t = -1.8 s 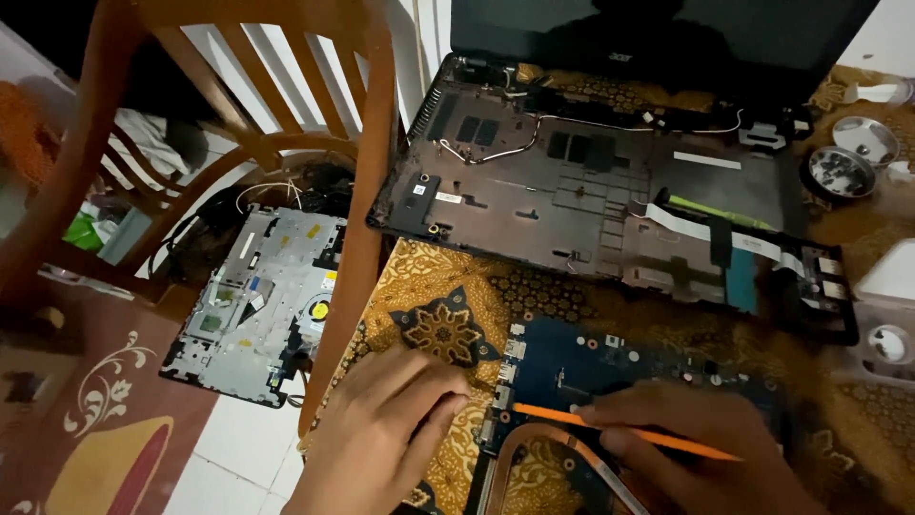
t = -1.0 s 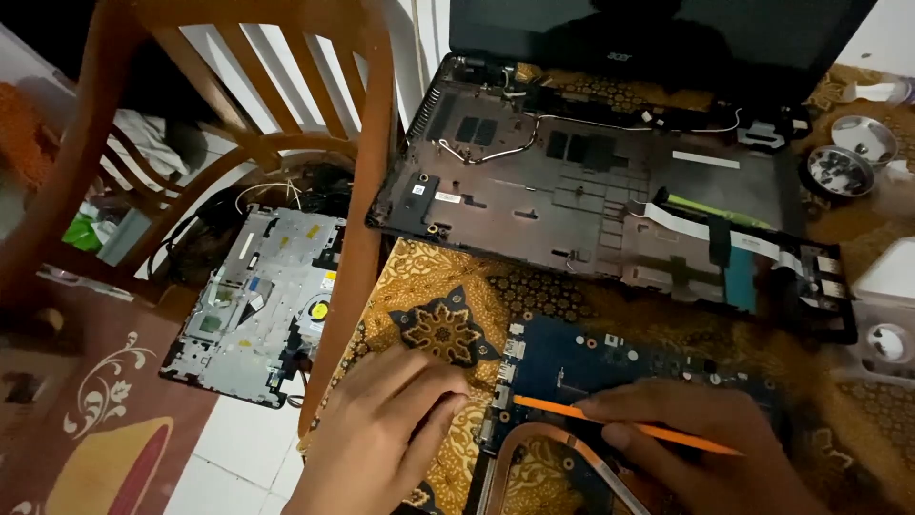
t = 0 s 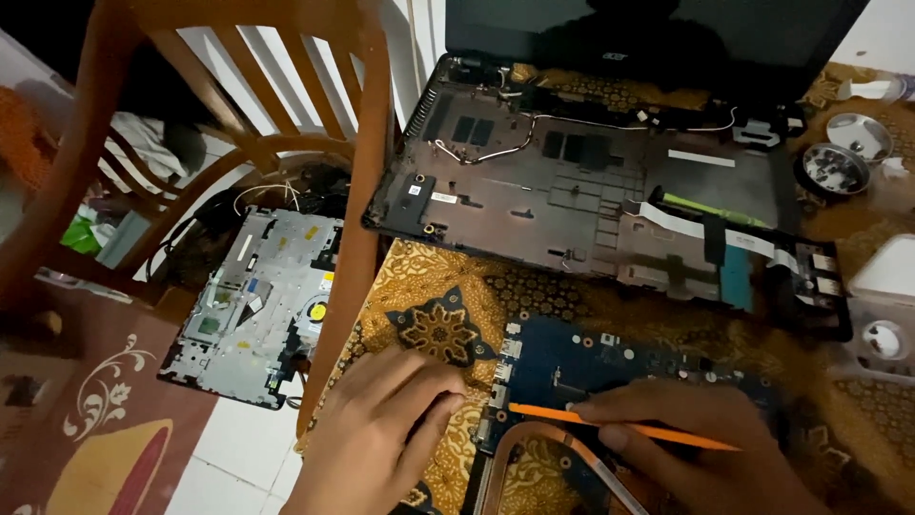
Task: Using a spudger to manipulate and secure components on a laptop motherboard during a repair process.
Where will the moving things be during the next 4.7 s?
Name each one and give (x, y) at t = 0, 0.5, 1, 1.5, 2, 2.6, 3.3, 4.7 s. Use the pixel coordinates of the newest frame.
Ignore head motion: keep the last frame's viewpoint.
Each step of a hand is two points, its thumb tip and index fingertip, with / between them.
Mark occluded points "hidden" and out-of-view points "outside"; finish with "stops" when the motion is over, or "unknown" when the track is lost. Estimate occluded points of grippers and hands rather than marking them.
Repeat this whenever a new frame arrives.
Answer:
orange plastic spudger: (623, 428) (622, 426) (625, 416) (624, 421) (624, 420) (625, 417) (625, 410) (631, 408)
metal tweezers: (465, 386) (465, 386) (465, 385) (466, 387) (468, 385) (465, 391) (465, 391) (445, 330)
left hand: (456, 395)/(464, 391) (457, 394)/(465, 390) (456, 395)/(464, 391) (457, 392)/(465, 391) (457, 392)/(465, 389) (457, 395)/(464, 394) (453, 396)/(463, 392) (457, 348)/(463, 341)
right hand: (610, 424)/(577, 404) (610, 424)/(576, 404) (615, 416)/(584, 390) (614, 418)/(578, 395) (615, 420)/(580, 391) (612, 417)/(584, 392) (613, 406)/(582, 393) (615, 396)/(584, 386)

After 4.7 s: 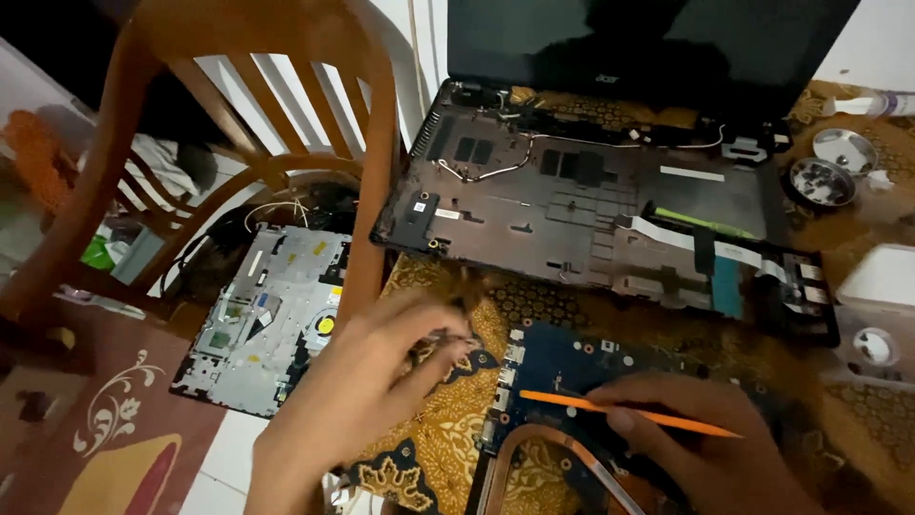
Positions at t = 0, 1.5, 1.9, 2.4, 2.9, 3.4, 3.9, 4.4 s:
orange plastic spudger: (629, 415) (633, 420) (632, 419) (620, 415) (622, 412) (624, 409) (623, 409) (635, 392)
metal tweezers: (449, 339) (455, 361) (454, 361) (454, 360) (457, 360) (454, 360) (454, 360) (449, 337)
left hand: (460, 356)/(466, 349) (474, 367)/(480, 366) (472, 369)/(475, 372) (472, 365)/(472, 374) (475, 367)/(477, 370) (473, 366)/(474, 370) (474, 365)/(473, 373) (466, 342)/(471, 344)
right hand: (613, 404)/(584, 395) (614, 413)/(585, 401) (615, 411)/(583, 399) (604, 411)/(569, 392) (604, 410)/(572, 392) (608, 406)/(575, 386) (606, 407)/(572, 387) (619, 387)/(585, 371)

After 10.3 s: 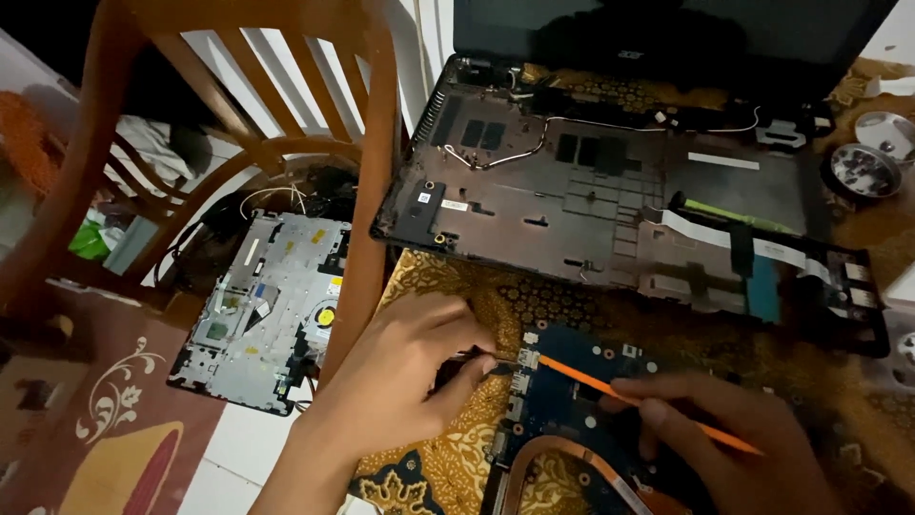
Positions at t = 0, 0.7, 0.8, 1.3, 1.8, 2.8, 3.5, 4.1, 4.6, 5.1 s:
orange plastic spudger: (649, 406) (651, 408) (651, 409) (650, 408) (667, 408) (652, 409) stops

